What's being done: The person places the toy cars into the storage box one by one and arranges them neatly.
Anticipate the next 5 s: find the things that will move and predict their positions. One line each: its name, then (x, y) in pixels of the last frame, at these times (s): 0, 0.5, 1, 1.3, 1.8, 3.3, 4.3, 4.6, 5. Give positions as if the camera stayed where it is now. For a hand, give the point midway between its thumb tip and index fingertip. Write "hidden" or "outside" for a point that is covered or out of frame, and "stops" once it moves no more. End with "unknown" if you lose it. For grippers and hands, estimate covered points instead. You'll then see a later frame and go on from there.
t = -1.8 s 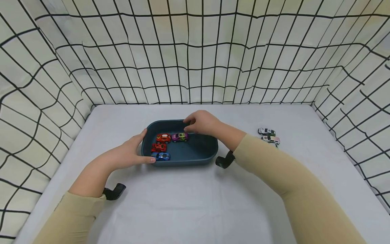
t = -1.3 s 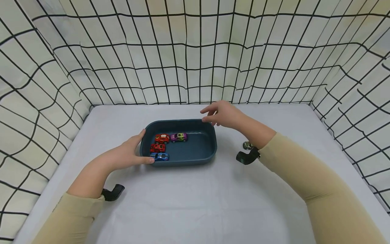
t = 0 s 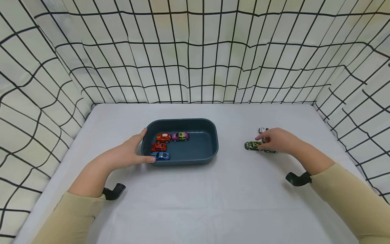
green camouflage toy car: (254, 146) (254, 145) (249, 142) (245, 136) (220, 127) (180, 148) (179, 144) stops
right hand: (249, 145) (250, 146) (244, 144) (240, 138) (214, 130) (177, 148) (178, 142) (179, 137) (191, 127)

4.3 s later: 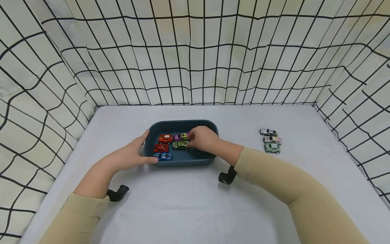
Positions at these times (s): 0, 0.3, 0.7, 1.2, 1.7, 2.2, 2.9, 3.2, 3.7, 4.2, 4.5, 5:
white and black toy car: (268, 132) (268, 132) (268, 132) (268, 132) (268, 132) (268, 131) (269, 131) (270, 131) (270, 124) (252, 123) (232, 122) (203, 132)
right hand: (180, 143) (181, 138) (193, 128) (230, 126) (261, 128) (261, 132) (264, 132) (265, 133) (266, 126) (248, 126) (228, 125) (199, 133)

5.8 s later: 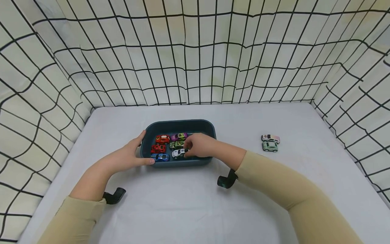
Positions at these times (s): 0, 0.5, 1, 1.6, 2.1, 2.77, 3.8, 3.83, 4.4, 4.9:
right hand: (177, 153) (176, 155) (176, 152) (178, 142) (197, 130) (249, 133) (266, 138) (266, 138) (265, 140) (268, 135)

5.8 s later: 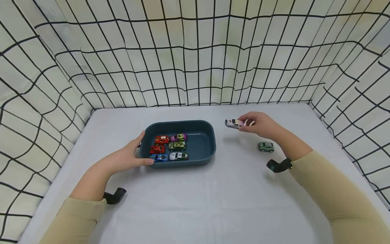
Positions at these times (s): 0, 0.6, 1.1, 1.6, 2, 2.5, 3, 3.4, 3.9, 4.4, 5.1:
white and pink toy car: (235, 123) (200, 125) (194, 135) (194, 141) stops
right hand: (231, 126) (196, 127) (191, 136) (193, 142) (191, 139) (191, 135) (204, 125) (232, 130) (259, 143) (259, 146) (251, 143)

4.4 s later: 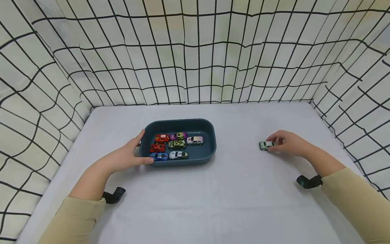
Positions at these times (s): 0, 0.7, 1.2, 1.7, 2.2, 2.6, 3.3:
mint green toy car: (266, 145) (260, 142) (229, 134) (199, 137) (195, 145) (198, 149) (197, 149)
right hand: (259, 145) (252, 142) (222, 135) (192, 137) (187, 146) stops

